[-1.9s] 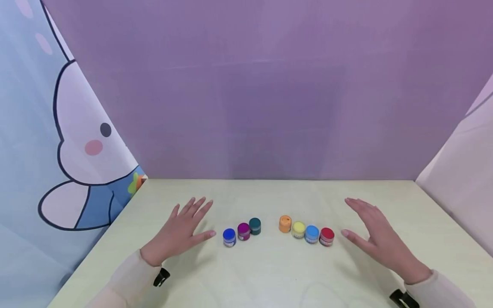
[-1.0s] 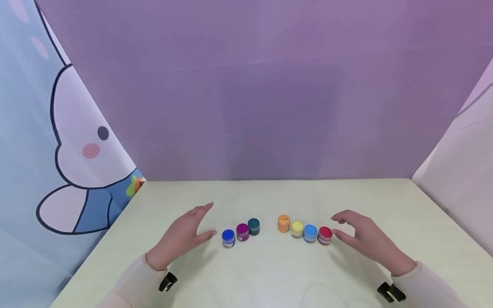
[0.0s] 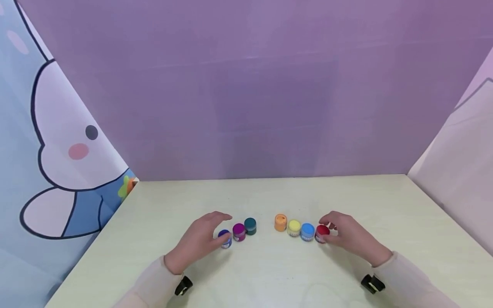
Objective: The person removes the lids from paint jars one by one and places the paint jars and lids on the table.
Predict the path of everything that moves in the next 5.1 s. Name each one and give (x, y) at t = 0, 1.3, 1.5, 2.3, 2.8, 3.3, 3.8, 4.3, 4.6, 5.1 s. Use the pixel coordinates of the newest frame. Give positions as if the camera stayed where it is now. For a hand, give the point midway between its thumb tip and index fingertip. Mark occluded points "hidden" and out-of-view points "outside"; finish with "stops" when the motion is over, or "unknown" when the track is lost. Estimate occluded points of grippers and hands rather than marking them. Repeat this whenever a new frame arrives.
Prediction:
red paint jar: (322, 236) (321, 236) (318, 234) (287, 230) (277, 233) (272, 234) (271, 234) (272, 239) stops
red jar lid: (324, 229) (323, 229) (319, 228) (292, 223) (283, 227) (280, 229) (280, 229) (280, 234) stops
left hand: (230, 228) (241, 230) (243, 229) (263, 232) (273, 235) (277, 241) (277, 241) (278, 246) stops
right hand: (320, 232) (317, 234) (314, 234) (287, 227) (279, 231) (274, 233) (276, 235) (274, 242) (274, 238) (274, 237)

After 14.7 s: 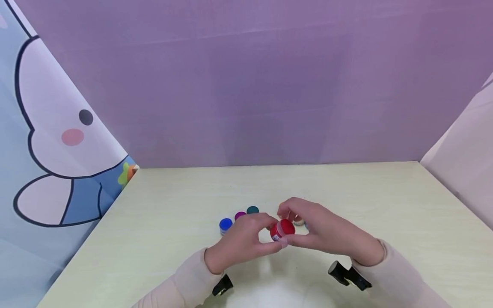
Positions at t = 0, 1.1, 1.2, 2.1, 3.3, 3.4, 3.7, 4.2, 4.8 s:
red paint jar: (277, 233) (278, 232) (278, 231) (275, 222) (272, 214) stops
red jar lid: (287, 227) (288, 225) (288, 223) (298, 217) (305, 246) (304, 250) (301, 258) stops
left hand: (282, 241) (283, 239) (282, 239) (277, 231) (275, 222) stops
right hand: (279, 231) (283, 227) (283, 227) (293, 222) (299, 250) (298, 255) (294, 262) (295, 265) (290, 241)

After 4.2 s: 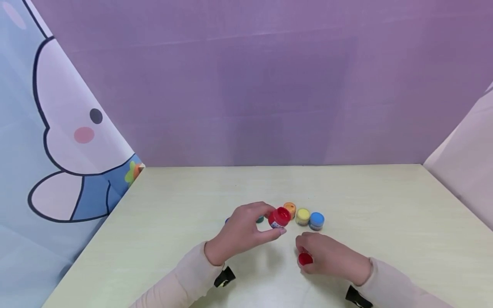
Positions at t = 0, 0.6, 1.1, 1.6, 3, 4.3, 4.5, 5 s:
red paint jar: (280, 218) (278, 217) (280, 218) (280, 218) (308, 215) (342, 225) stops
right hand: (299, 265) (295, 242) (283, 217) (276, 221) (304, 218) (337, 228) (337, 228) (331, 222)

